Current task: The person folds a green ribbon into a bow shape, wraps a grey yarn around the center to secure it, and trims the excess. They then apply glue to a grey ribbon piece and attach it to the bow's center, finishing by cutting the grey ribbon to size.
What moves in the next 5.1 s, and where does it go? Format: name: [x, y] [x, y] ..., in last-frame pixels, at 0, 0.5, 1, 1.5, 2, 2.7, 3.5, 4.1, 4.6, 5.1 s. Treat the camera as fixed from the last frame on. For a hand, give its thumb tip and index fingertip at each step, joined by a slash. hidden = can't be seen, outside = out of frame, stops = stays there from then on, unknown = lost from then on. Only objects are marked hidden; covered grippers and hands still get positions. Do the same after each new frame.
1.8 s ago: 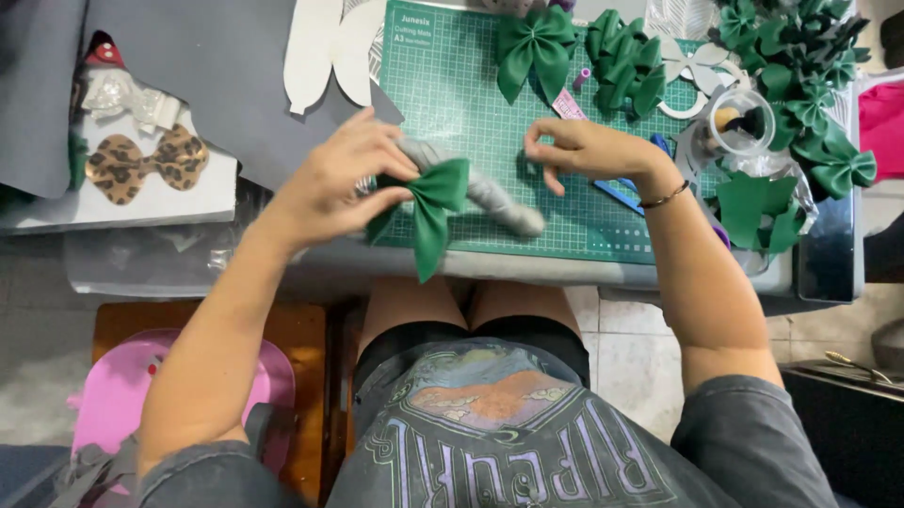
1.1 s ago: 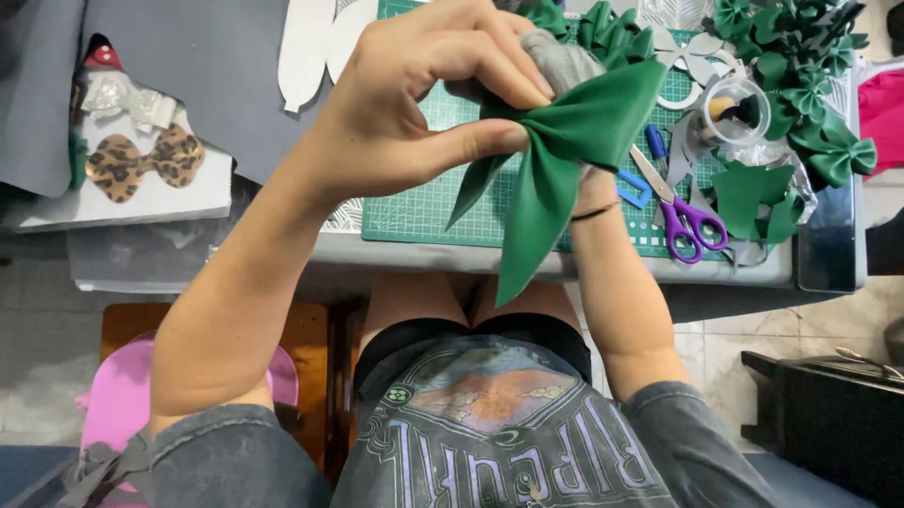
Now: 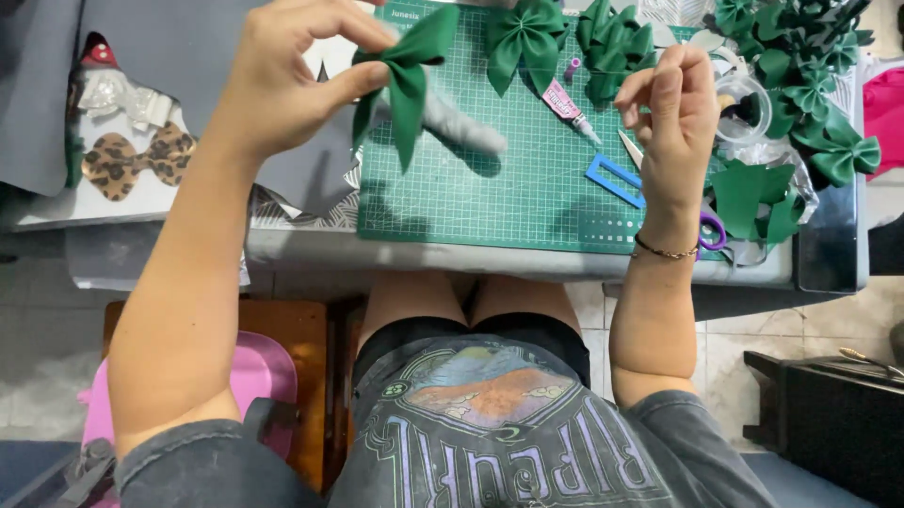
green ribbon bow with grey backing: [398, 71] [456, 153] [464, 134] [487, 156] [475, 158] [464, 168] [511, 171] [510, 190] [501, 176] [487, 171]
grey yarn skein: [441, 116] [528, 112] [464, 217] stops
left hand: [393, 67]/[389, 53] [453, 160]/[452, 152] [453, 144]/[455, 143] [480, 165]/[484, 153] [467, 160]/[472, 157] [461, 173]/[458, 160] [507, 176]/[504, 164] [497, 183]/[499, 177] [491, 172]/[490, 167] [478, 168]/[476, 158]
right hand: [670, 70]/[657, 76] [677, 97]/[674, 95] [862, 20]/outside [532, 332]/[537, 333] [740, 278]/[748, 278] [648, 219]/[647, 214] [544, 169]/[543, 165] [493, 100]/[499, 104] [500, 232]/[484, 226] [512, 224]/[511, 210]

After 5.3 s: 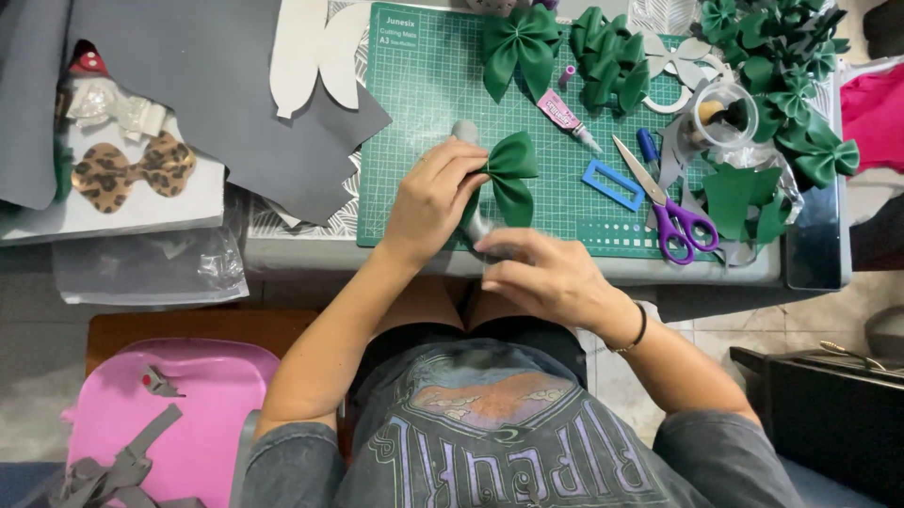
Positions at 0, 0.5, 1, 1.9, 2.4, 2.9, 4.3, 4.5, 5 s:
green ribbon bow with grey backing: [500, 172] [509, 178] [507, 194] [512, 189] [517, 200] [496, 152] [490, 155] [489, 144] [483, 146]
left hand: [491, 171]/[487, 164] [498, 169]/[495, 166] [493, 190]/[493, 183] [501, 187]/[501, 178] [499, 164]/[497, 161] [486, 152]/[484, 145] [485, 162]/[485, 149] stops
right hand: [489, 279]/[486, 275] [475, 286]/[469, 287] [501, 112]/[493, 107] [517, 114]/[525, 119] [505, 151]/[489, 149] [498, 232]/[488, 227] [539, 115]/[530, 114] [514, 107]/[508, 111] [522, 133]/[519, 131]

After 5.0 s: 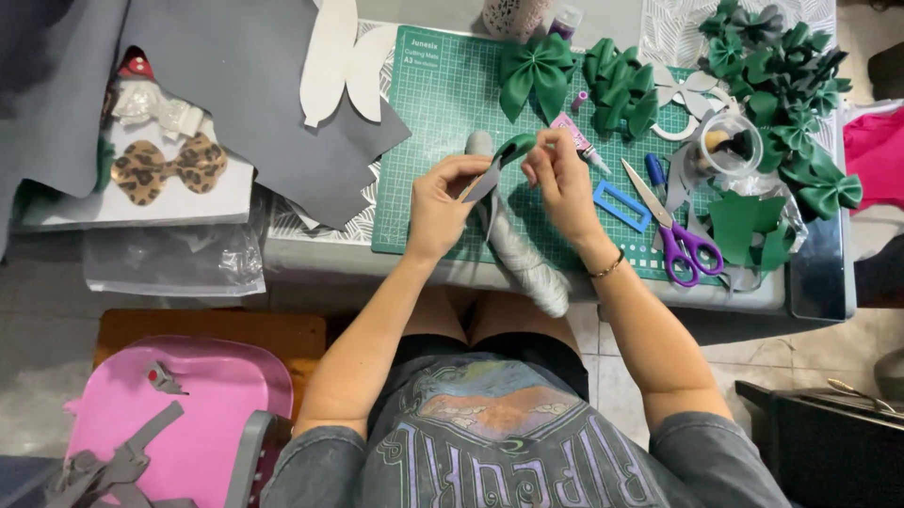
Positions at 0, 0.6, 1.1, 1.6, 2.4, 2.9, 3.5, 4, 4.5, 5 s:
green ribbon bow with grey backing: [499, 161] [520, 187] [503, 171] [521, 194] [496, 148] [484, 142] [525, 190] [543, 216] [552, 214] [600, 208]
left hand: [493, 175]/[495, 165] [512, 183]/[511, 175] [494, 173]/[490, 164] [512, 190]/[510, 184] [493, 164]/[487, 152] [485, 159]/[477, 143] [514, 192]/[513, 180] [539, 206]/[536, 203] [552, 224]/[556, 160] [521, 209]/[516, 194]
right hand: [536, 151]/[533, 149] [533, 155]/[528, 150] [520, 206]/[516, 207] [513, 133]/[519, 128] [527, 195]/[526, 198] [527, 185]/[523, 187] [511, 136]/[519, 134] [531, 194]/[509, 197] [538, 206]/[519, 209] [600, 193]/[599, 187]

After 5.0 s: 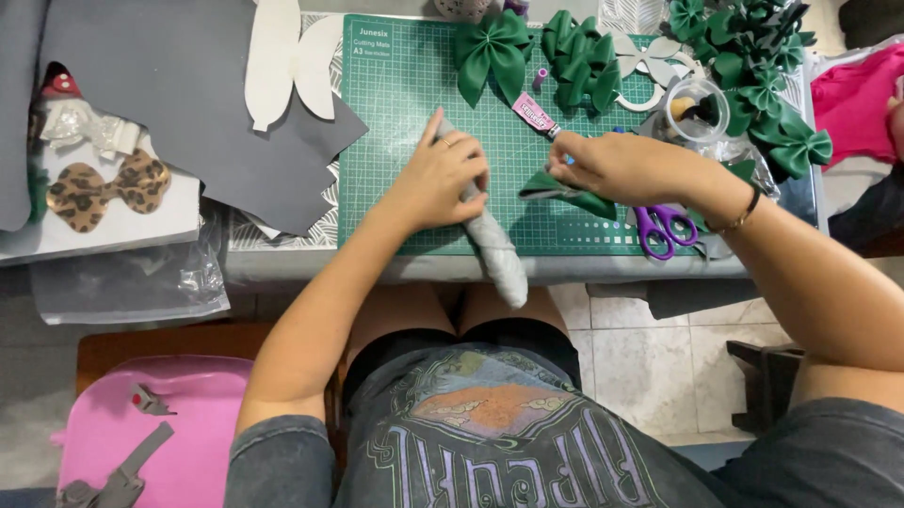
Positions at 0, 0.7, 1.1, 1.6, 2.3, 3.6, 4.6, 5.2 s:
green ribbon bow with grey backing: [562, 190] [502, 189] [504, 199] stops
grey yarn skein: [479, 220] [437, 171] stops
left hand: [485, 197]/[477, 183] [498, 198]/[488, 188] [492, 195]/[478, 205] [495, 201]/[482, 200] [499, 193]/[490, 196] stops
right hand: [559, 176]/[560, 169] [501, 181]/[516, 181] [515, 199]/[516, 195] [498, 218]/[497, 221] [500, 217]/[507, 215] [500, 201]/[521, 186] [504, 197]/[507, 192] [506, 193]/[507, 190]

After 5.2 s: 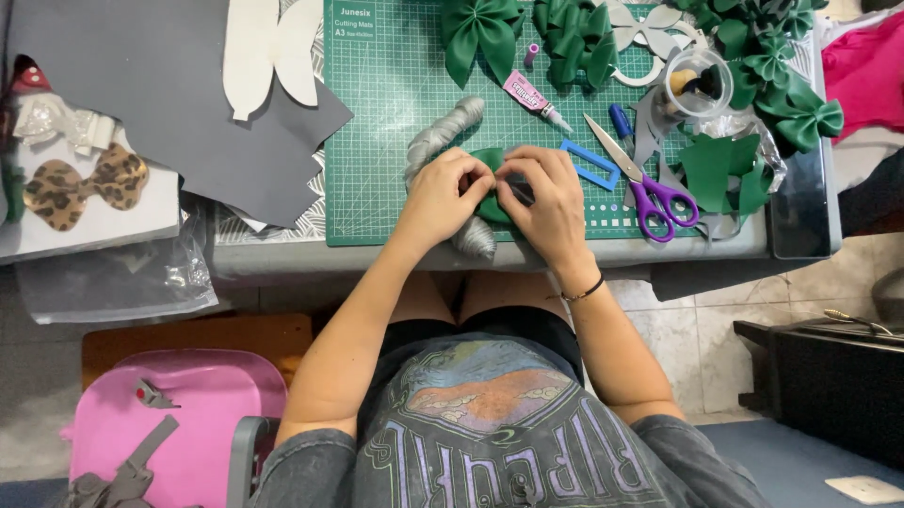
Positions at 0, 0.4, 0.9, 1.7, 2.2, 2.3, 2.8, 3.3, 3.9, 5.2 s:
left hand: [492, 179]/[490, 182] [491, 181]/[490, 182] [488, 181]/[489, 181] [477, 181]/[472, 184] [498, 185]/[498, 179] [497, 184]/[497, 178] [491, 180]/[491, 177] [493, 176]/[486, 180] [495, 179]/[493, 179] [474, 170]/[468, 177]
right hand: [500, 175]/[501, 171] [503, 177]/[496, 184] [507, 195]/[518, 185] [502, 183]/[511, 184] [510, 175]/[519, 170] [505, 161]/[520, 158] [497, 181]/[518, 163] [500, 178]/[496, 176] [499, 177]/[506, 166] [506, 189]/[514, 191]

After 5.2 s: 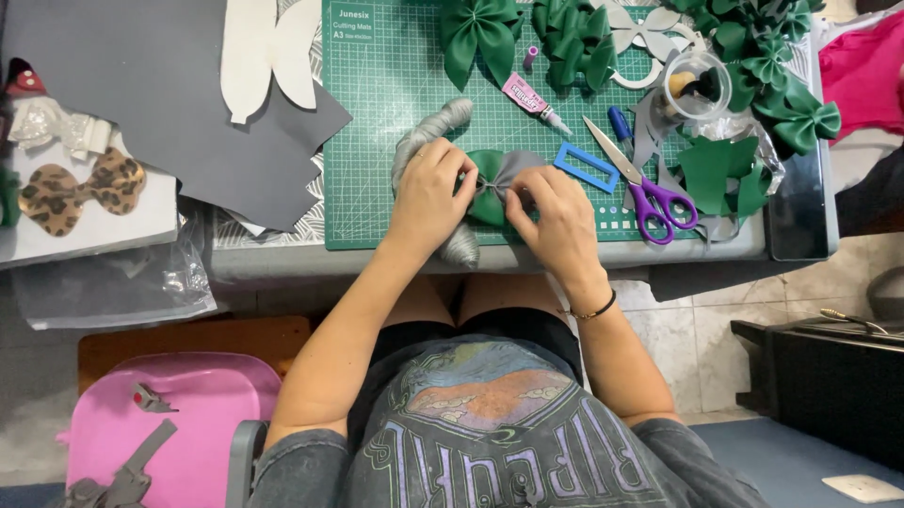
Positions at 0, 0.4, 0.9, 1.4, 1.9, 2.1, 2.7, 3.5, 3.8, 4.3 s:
grey yarn skein: [407, 155] [407, 155] [407, 155] [407, 155] [407, 155] [407, 155] [407, 155] [371, 144] [367, 127] [347, 114]
purple-handled scissors: [640, 183] [640, 183] [640, 182] [637, 198] [563, 231] [563, 230] [634, 200] stops
left hand: [473, 171]/[466, 178] [499, 184]/[495, 180] [489, 168]/[489, 168] [487, 162]/[483, 168] [491, 162]/[491, 161] [489, 161]/[489, 162] [485, 149]/[489, 153] [439, 120]/[439, 98] [409, 102]/[417, 82] [477, 200]/[491, 149]
right hand: [504, 190]/[512, 193] [512, 182]/[516, 181] [654, 217]/[654, 181] [603, 243]/[652, 215] [553, 273]/[597, 241] [554, 272]/[597, 243] [545, 184]/[558, 161] [592, 237]/[593, 236] [604, 343]/[602, 313] [520, 183]/[517, 173]

